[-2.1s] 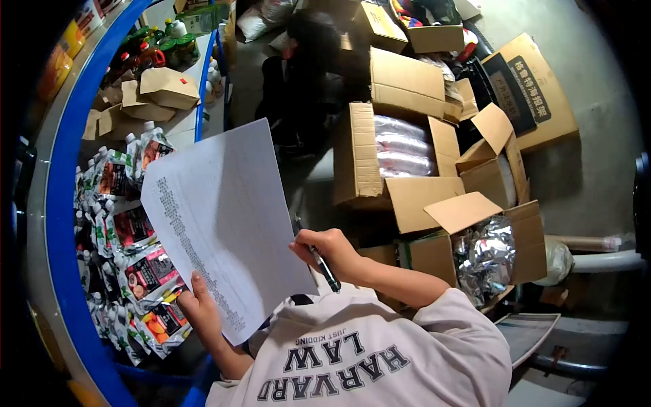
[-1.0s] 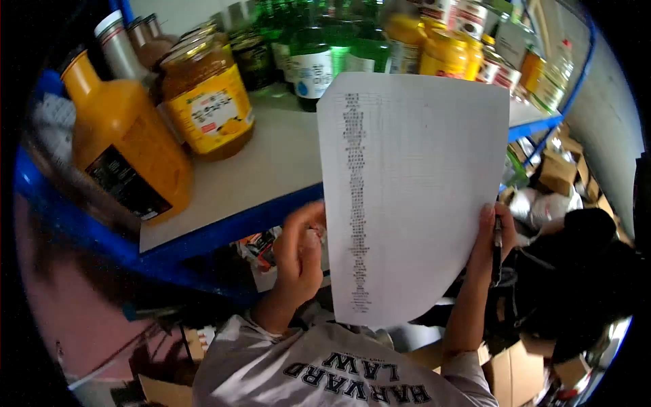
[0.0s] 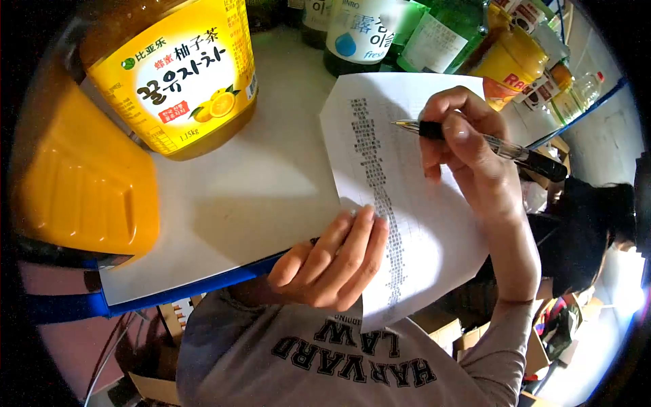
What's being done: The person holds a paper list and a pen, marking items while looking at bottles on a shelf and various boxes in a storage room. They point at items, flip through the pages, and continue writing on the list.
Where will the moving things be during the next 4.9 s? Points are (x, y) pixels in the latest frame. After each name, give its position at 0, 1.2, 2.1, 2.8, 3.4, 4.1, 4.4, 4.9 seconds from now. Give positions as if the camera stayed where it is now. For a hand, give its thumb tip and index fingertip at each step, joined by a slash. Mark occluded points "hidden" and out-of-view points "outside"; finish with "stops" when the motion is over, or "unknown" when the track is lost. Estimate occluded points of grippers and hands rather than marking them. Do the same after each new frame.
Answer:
printed paper list: (409, 193) (404, 194) (382, 184) (382, 157) (380, 180) (379, 166) (376, 181) (381, 174)
black pen: (488, 146) (341, 149) (466, 101) (454, 82) (476, 121) (475, 110) (482, 123) (427, 242)
left hand: (367, 241)/(375, 221) (374, 264)/(378, 243) (387, 262)/(385, 247) (394, 230)/(392, 220) (379, 259)/(376, 251) (377, 245)/(376, 234) (371, 274)/(368, 264) (376, 278)/(370, 256)
right hand: (450, 117)/(431, 117) (268, 113)/(281, 101) (383, 141)/(437, 143) (395, 101)/(431, 110) (422, 133)/(452, 144) (427, 116)/(454, 127) (487, 97)/(475, 111) (404, 235)/(430, 232)

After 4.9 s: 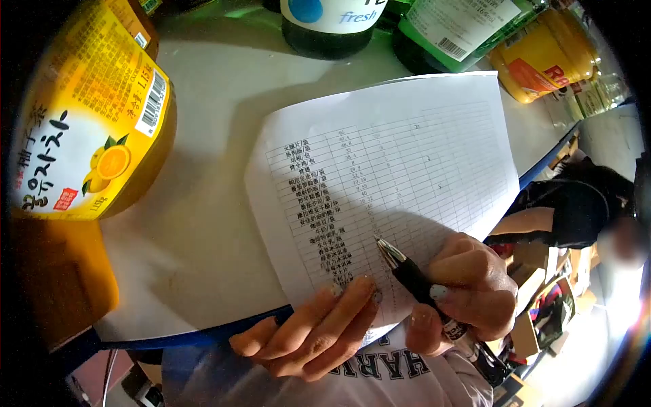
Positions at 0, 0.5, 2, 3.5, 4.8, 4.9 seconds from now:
printed paper list: (387, 188) (396, 176) (438, 292) outside outside outside
black pen: (437, 310) (418, 300) (467, 364) outside outside outside
left hand: (372, 324)/(367, 295) (392, 307)/(371, 293) (374, 325)/(382, 322) outside outside outside
right hand: (410, 297)/(443, 297) (376, 279)/(413, 279) (489, 329)/(472, 333) outside outside outside

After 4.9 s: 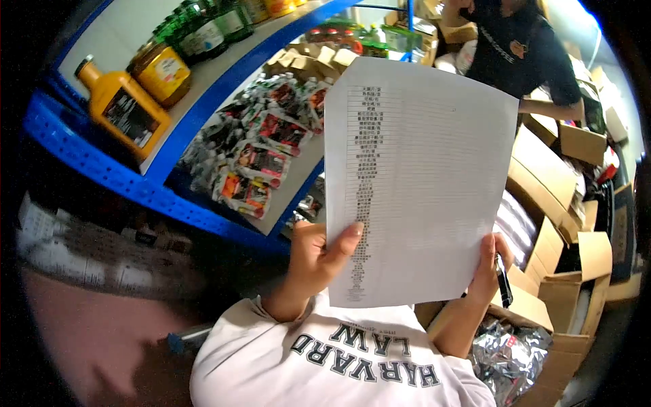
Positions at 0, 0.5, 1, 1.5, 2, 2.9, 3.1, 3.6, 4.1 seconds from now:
printed paper list: (419, 183) (313, 253) (303, 269) (359, 231) (408, 236) (415, 252) (411, 252) (376, 245) (359, 233)
black pen: (503, 278) (445, 319) (446, 322) (489, 283) (505, 291) (502, 297) (501, 296) (479, 283) (471, 253)
left hand: (356, 229)/(357, 237) (253, 318)/(259, 328) (254, 329)/(263, 336) (296, 298)/(299, 315) (340, 289)/(335, 305) (346, 288)/(342, 308) (339, 285)/(341, 305) (308, 280)/(311, 300) (296, 281)/(303, 306)
right hand: (488, 234)/(480, 250) (421, 273)/(412, 281) (414, 271)/(410, 276) (462, 233)/(450, 231) (489, 247)/(478, 258) (486, 258)/(475, 270) (484, 255)/(475, 270) (456, 242)/(452, 259) (439, 220)/(438, 235)

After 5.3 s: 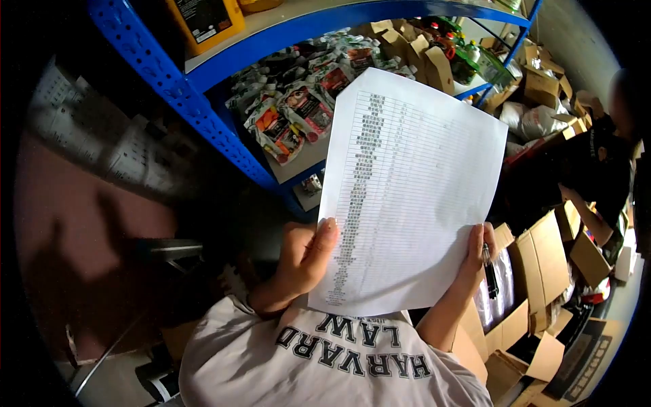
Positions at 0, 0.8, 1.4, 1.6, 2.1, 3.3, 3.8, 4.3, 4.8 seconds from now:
printed paper list: (407, 195) (385, 224) (453, 233) (503, 259) (552, 234) (465, 212) (445, 183) (433, 174) (417, 166)
black pen: (489, 271) (482, 299) (576, 325) (592, 335) (586, 346) (556, 334) (554, 316) (546, 302) (540, 292)
left hand: (332, 224)/(325, 255) (290, 268)/(284, 298) (154, 389)/outside unknown
right hand: (478, 224)/(468, 238) (471, 245)/(460, 259) (561, 253)/(547, 288) (586, 255)/(570, 290) (590, 275)/(575, 309) (557, 257)/(537, 282) (551, 237)/(527, 261) (541, 227)/(521, 248) (533, 218)/(509, 236)

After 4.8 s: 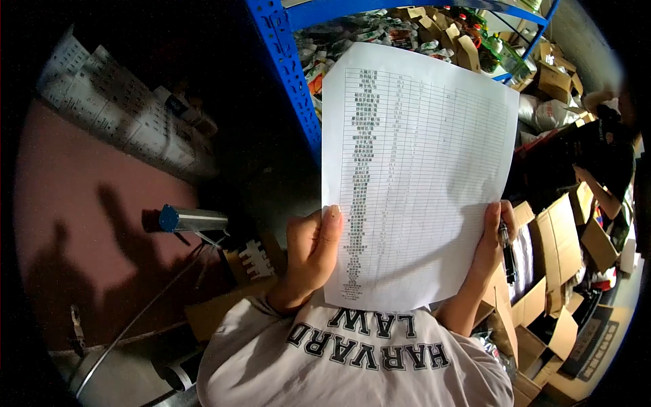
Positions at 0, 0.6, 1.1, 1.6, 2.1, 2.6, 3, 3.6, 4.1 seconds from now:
printed paper list: (417, 176) (406, 165) (379, 173) (375, 181) (364, 186) (369, 189) (377, 182) (382, 176) (385, 170)
black pen: (507, 250) (519, 246) (479, 249) (473, 219) (437, 212) (457, 209) (469, 220) (476, 220) (481, 220)
left hand: (335, 211)/(332, 242) (350, 200)/(347, 221) (343, 205)/(345, 223) (341, 213)/(338, 230) (334, 219)/(335, 232) (322, 216)/(318, 232) (324, 205)/(313, 229) (328, 204)/(318, 177) (329, 208)/(328, 194)
right hand: (495, 201)/(484, 213) (546, 260)/(533, 225) (541, 261)/(489, 267) (498, 201)/(475, 209) (435, 190)/(434, 174) (435, 195)/(433, 201) (447, 198)/(450, 214) (454, 198)/(457, 195) (463, 196)/(460, 200)

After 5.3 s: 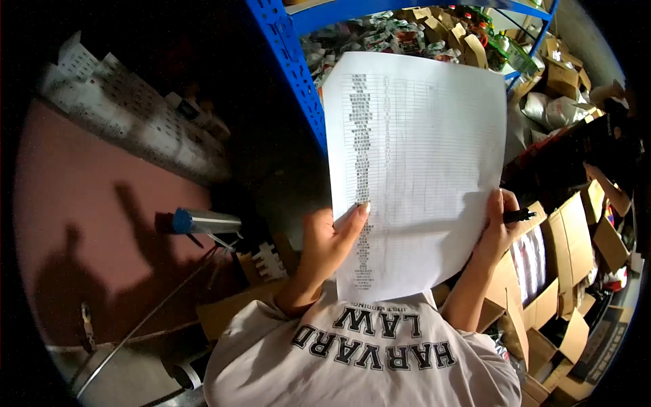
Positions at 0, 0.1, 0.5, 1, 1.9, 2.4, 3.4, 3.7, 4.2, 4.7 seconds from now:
printed paper list: (417, 173) (417, 171) (409, 166) (410, 170) (420, 180) (420, 179) (413, 321) (417, 299) (391, 343) (389, 341)
black pen: (514, 216) (519, 216) (512, 210) (503, 212) (505, 224) (504, 225) (497, 265) (496, 273) (485, 292) (481, 293)
left hand: (366, 209)/(357, 230) (370, 205)/(359, 229) (362, 201)/(354, 218) (364, 198)/(360, 215) (359, 202)/(360, 232) (360, 204)/(361, 234) (347, 280)/(359, 267) (349, 277)/(367, 263) (329, 305)/(347, 314) (323, 306)/(342, 314)
right hand: (496, 192)/(490, 194) (504, 193)/(497, 194) (496, 189)/(488, 194) (485, 192)/(482, 212) (489, 203)/(483, 220) (489, 203)/(483, 219) (489, 290)/(467, 277) (480, 282)/(466, 278) (472, 307)/(455, 311) (469, 309)/(450, 315)

